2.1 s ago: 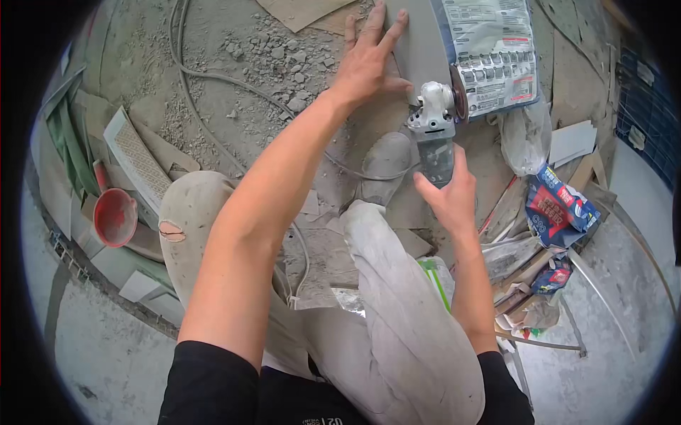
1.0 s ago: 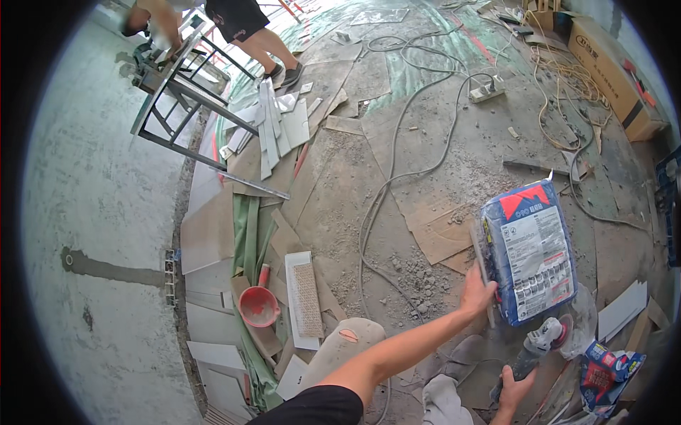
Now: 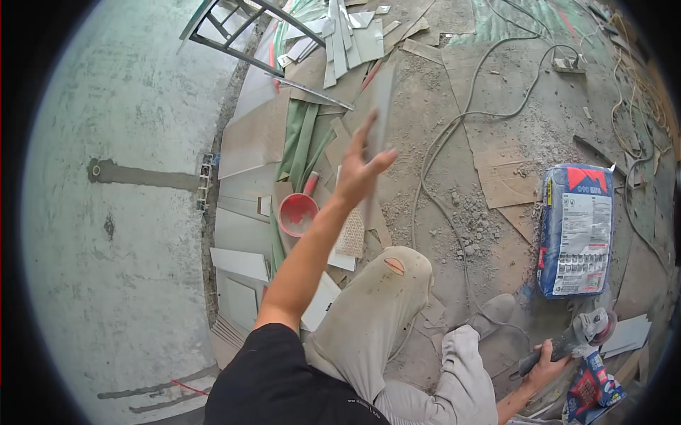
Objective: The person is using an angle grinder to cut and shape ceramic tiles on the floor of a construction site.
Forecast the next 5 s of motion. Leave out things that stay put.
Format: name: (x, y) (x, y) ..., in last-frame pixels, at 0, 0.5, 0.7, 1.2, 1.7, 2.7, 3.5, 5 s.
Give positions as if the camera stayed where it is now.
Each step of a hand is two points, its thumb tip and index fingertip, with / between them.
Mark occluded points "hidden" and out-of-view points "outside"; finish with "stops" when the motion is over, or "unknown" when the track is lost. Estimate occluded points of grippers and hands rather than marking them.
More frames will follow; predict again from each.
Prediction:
angle grinder: (570, 339) (575, 357) (574, 360) (570, 365) (565, 317) (536, 284) (525, 379) (531, 380)
white ceramic tile: (378, 138) (348, 221) (347, 219) (350, 207) stops
left hand: (395, 155)/(374, 112) (365, 226)/(341, 196) (365, 223)/(338, 194) (359, 213)/(331, 193) (496, 351)/(515, 345) (528, 304)/(533, 297) (532, 267)/(535, 262) (535, 253)/(572, 230)
right hand: (550, 342)/(569, 334) (556, 357)/(562, 356) (554, 360)/(561, 358) (550, 361)/(556, 362) (546, 322)/(553, 321) (514, 309)/(532, 301) (516, 366)/(515, 384) (618, 325)/(610, 348)

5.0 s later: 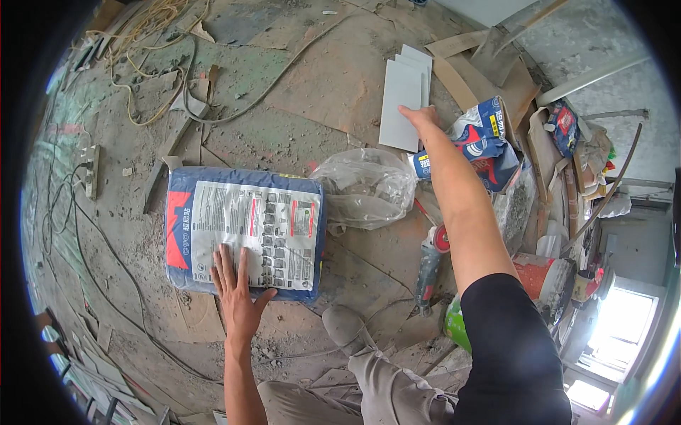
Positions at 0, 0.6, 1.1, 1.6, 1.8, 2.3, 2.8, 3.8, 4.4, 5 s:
stack of white tiles: (405, 98) (400, 100) (430, 99) (255, 329) (233, 397) (231, 417) (236, 415) (240, 407) stops
left hand: (270, 293)/(242, 249) (268, 296)/(238, 251) (296, 276)/(271, 230) (277, 316)/(226, 308) (234, 359)/(211, 354) (224, 376)/(205, 379) (238, 378)/(214, 385) (244, 377)/(221, 399) stops
right hand: (398, 105)/(426, 111) (398, 103)/(407, 108) (441, 106)/(432, 108) (319, 304)/(309, 262) (274, 363)/(260, 340) (265, 390)/(245, 372) (272, 394)/(251, 376) (311, 353)/(306, 344) (309, 344)/(305, 335) (309, 339)/(306, 329)

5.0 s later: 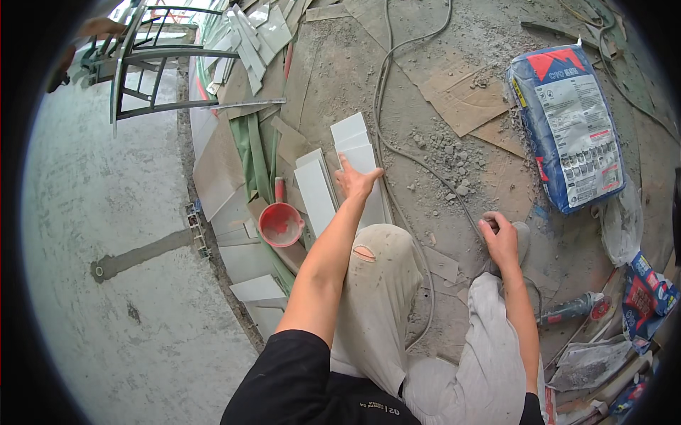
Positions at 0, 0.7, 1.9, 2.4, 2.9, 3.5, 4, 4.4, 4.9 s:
stack of white tiles: (360, 175) (372, 165) stops
pair of white tiles: hidden (371, 147) (399, 100) stops
white ceramic tile: hidden hidden (361, 171) (356, 173) (504, 119) (531, 137) (533, 147) stops
left hand: (381, 174)/(337, 154) (388, 130)/(336, 110) (390, 176)/(347, 154) (377, 174)/(337, 158) (522, 136)/(481, 92) (549, 151)/(515, 122) (508, 129)/(493, 122) (504, 120)/(503, 120) (488, 132)/(486, 126)
right hand: (481, 223)/(485, 217) (485, 217)/(487, 215) (489, 220)/(490, 218) (489, 218)/(491, 215) (510, 204)/(521, 186) (546, 192)/(555, 196) (595, 228)/(593, 230) (564, 313)/(570, 326) (564, 299)/(562, 306)

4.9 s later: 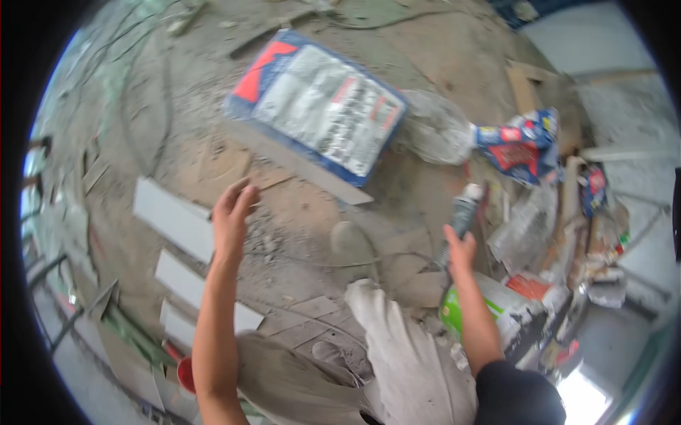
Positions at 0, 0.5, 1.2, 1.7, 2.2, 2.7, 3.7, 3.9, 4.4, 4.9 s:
angle grinder: (462, 218) (367, 172) (347, 176) (220, 143) (206, 142) (207, 142) (209, 145) stops
white ceramic tile: (295, 164) (295, 164) (295, 164) (314, 169) (298, 165) (298, 165) (303, 168) stops
left hand: (249, 188)/(249, 180) (371, 265)/(365, 252) (369, 256)/(367, 233) (328, 184)/(297, 142) (337, 182)/(294, 143) (338, 180)/(288, 142) (336, 181)/(289, 142) (333, 178)/(285, 142) (337, 178)/(296, 144) (336, 179)/(299, 145)
right hand: (447, 228)/(453, 232) (372, 218)/(377, 200) (358, 203)/(365, 182) (266, 171)/(271, 142) (248, 166)/(255, 136) stops

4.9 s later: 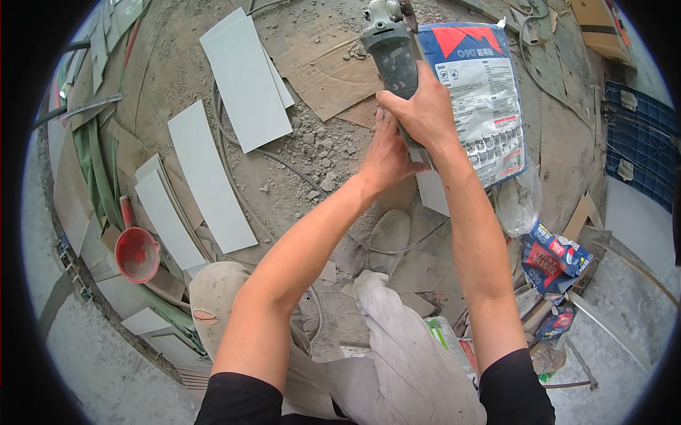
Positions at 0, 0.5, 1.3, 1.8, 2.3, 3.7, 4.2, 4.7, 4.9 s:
angle grinder: (392, 51) (391, 51) (392, 51) (393, 54) (395, 57) (397, 67) (398, 71) stops
left hand: (428, 171)/(423, 116) (425, 167)/(422, 109) (427, 168)/(425, 117) (428, 167)/(426, 115) (430, 165)/(426, 110) (424, 158)/(425, 119) (416, 154)/(420, 116) (414, 146)/(420, 115) (418, 152)/(419, 115)
right hand: (382, 94)/(403, 72) (384, 92)/(405, 76) (383, 93)/(402, 73) (384, 95)/(404, 77) (385, 99)/(404, 80) (387, 109)/(408, 92) (390, 112)/(409, 94) (392, 117)/(411, 101) (392, 114)/(413, 99)

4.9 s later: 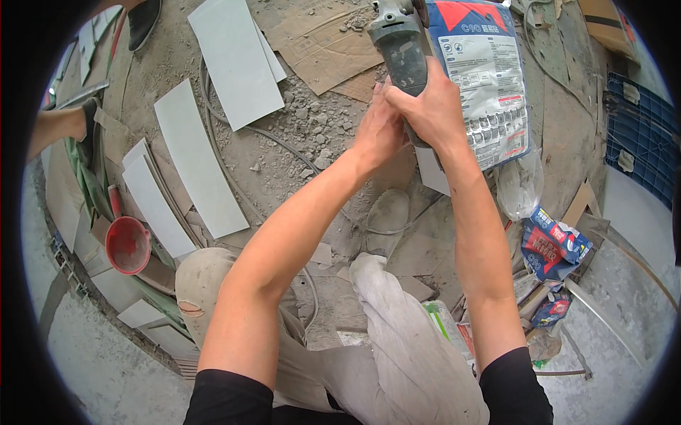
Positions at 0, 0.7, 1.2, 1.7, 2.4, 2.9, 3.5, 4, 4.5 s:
angle grinder: (401, 47) (401, 48) (401, 51) (403, 58) (406, 67) (409, 74) (411, 83) (413, 88) (415, 94)
white ceramic tile: (418, 123) (417, 124) (417, 123) (418, 124) (417, 122) (415, 119) (412, 115) stops
left hand: (418, 129)/(419, 91) (417, 126)/(419, 91) (411, 121)/(420, 87) (413, 126)/(419, 88) (418, 123)/(413, 81) (417, 121)/(426, 97) (415, 118)/(423, 99) stops
right hand: (391, 87)/(413, 73) (389, 87)/(413, 74) (390, 92)/(414, 79) (392, 100)/(416, 86) (396, 109)/(417, 91) (397, 117)/(419, 98) (399, 124)/(420, 104) unknown

